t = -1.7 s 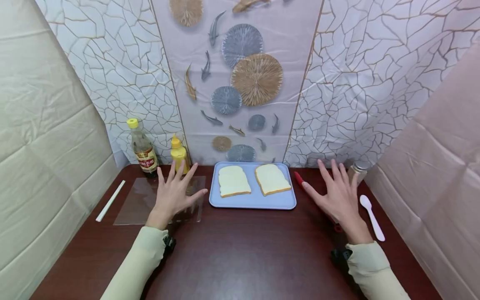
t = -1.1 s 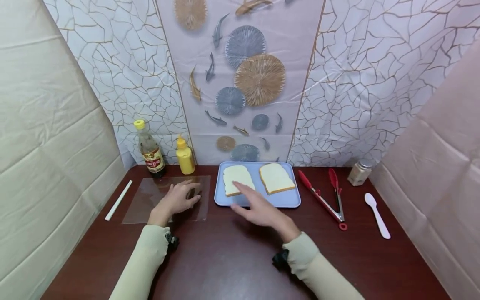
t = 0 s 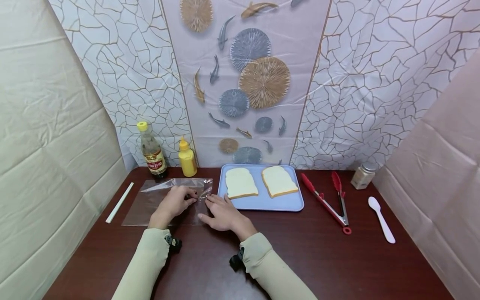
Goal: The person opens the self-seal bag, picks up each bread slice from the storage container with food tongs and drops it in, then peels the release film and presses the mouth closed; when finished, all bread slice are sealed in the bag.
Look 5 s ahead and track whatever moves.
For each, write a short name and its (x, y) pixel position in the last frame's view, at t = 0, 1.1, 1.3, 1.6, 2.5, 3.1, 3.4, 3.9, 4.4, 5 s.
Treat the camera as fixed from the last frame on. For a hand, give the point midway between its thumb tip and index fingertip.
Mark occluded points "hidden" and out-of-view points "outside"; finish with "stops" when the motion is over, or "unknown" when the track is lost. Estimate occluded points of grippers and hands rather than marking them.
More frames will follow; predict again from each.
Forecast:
red-tipped metal tongs: (333, 202) (333, 202) (333, 202) (333, 202) (333, 202) (338, 198) (338, 197) (338, 191) (306, 196) (299, 193)
left hand: (202, 198) (194, 182) (194, 183) (195, 183) (197, 183) (198, 184) stops
right hand: (208, 207) (204, 203) (212, 200) (250, 196) (340, 192) (338, 201) (342, 198) (337, 194) (309, 202) (304, 200)

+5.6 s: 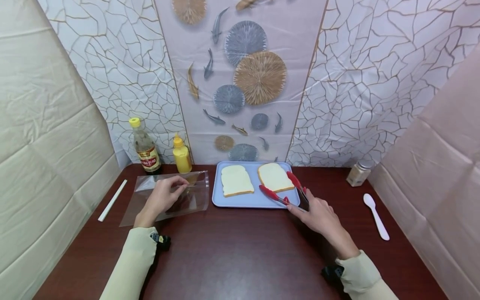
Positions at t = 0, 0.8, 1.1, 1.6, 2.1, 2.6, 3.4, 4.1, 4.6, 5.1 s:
red-tipped metal tongs: (292, 197) (290, 196) (290, 195) (289, 193) (281, 191) (255, 195) (241, 198) (233, 198) (228, 198) (224, 198)
white bread slice: (276, 178) (273, 177) (270, 175) (268, 174) (254, 170) (224, 182) (208, 188) (200, 189) (195, 191) (191, 193)
right hand: (301, 197) (299, 197) (298, 197) (296, 195) (288, 190) (262, 196) (248, 199) (241, 197) (235, 197) (232, 198)

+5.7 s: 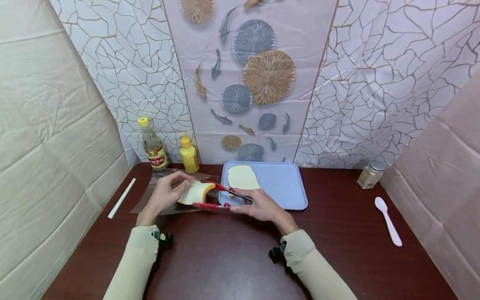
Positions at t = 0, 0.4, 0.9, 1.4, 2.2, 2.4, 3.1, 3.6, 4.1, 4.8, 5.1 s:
red-tipped metal tongs: (228, 198) (226, 198) (221, 197) (221, 199) (216, 199) (216, 200) (226, 199) (250, 192) (257, 192) (273, 193) (269, 191)
right hand: (236, 198) (233, 197) (230, 197) (229, 198) (224, 198) (225, 199) (234, 198) (256, 192) (265, 192) (282, 193) (278, 191)

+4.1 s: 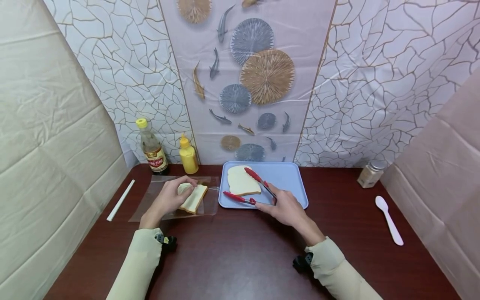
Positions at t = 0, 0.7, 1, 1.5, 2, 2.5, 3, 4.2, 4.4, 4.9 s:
red-tipped metal tongs: (257, 193) (273, 194) (269, 191) (269, 191) (266, 194) (266, 200) (259, 202) (240, 203) stops
white bread slice: (243, 181) (249, 177) (247, 175) (244, 174) (232, 178) (229, 192) (222, 194) (204, 195) (202, 193) (200, 196)
right hand: (265, 192) (282, 193) (278, 191) (277, 192) (275, 195) (276, 201) (268, 202) (249, 202) stops

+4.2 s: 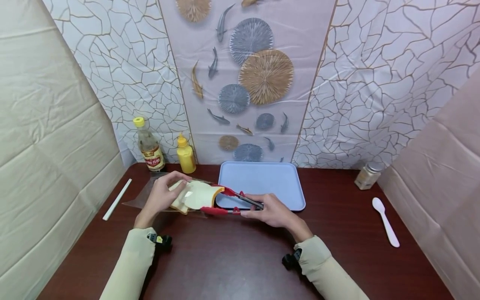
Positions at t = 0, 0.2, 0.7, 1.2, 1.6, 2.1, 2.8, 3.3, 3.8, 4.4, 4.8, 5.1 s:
red-tipped metal tongs: (238, 203) (236, 202) (235, 204) (225, 200) (222, 200) (214, 199) (220, 202) (233, 202) (225, 203) (243, 198) (280, 192) (308, 191)
white bread slice: (181, 206) (181, 206) (181, 206) (181, 206) (181, 206) (181, 206) (200, 202) (201, 203) (200, 206) (197, 207) (192, 206) (191, 205)
white bread slice: (202, 195) (199, 193) (197, 196) (192, 195) (190, 194) (185, 194) (187, 195) (190, 194) (187, 195) (188, 196) (181, 196) (179, 195)
left hand: (194, 181) (195, 181) (197, 181) (198, 181) (199, 180) (198, 181) (201, 188) (204, 189) (205, 192) (203, 190) (199, 190) (196, 187)
right hand: (247, 203) (245, 202) (244, 204) (234, 200) (232, 199) (223, 198) (230, 200) (242, 201) (235, 201) (252, 198) (289, 195) (315, 195)

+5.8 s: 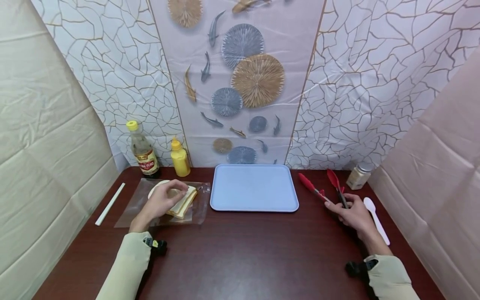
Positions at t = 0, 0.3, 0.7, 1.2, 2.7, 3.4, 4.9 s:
white bread slice: (185, 208) (185, 208) (185, 208) (185, 208) (180, 213) stops
left hand: (193, 190) (192, 191) (190, 192) (190, 192) (204, 180) (204, 186) (205, 187)
right hand: (337, 197) (335, 203) (335, 204) (337, 195) (205, 190) (206, 190) (211, 190)

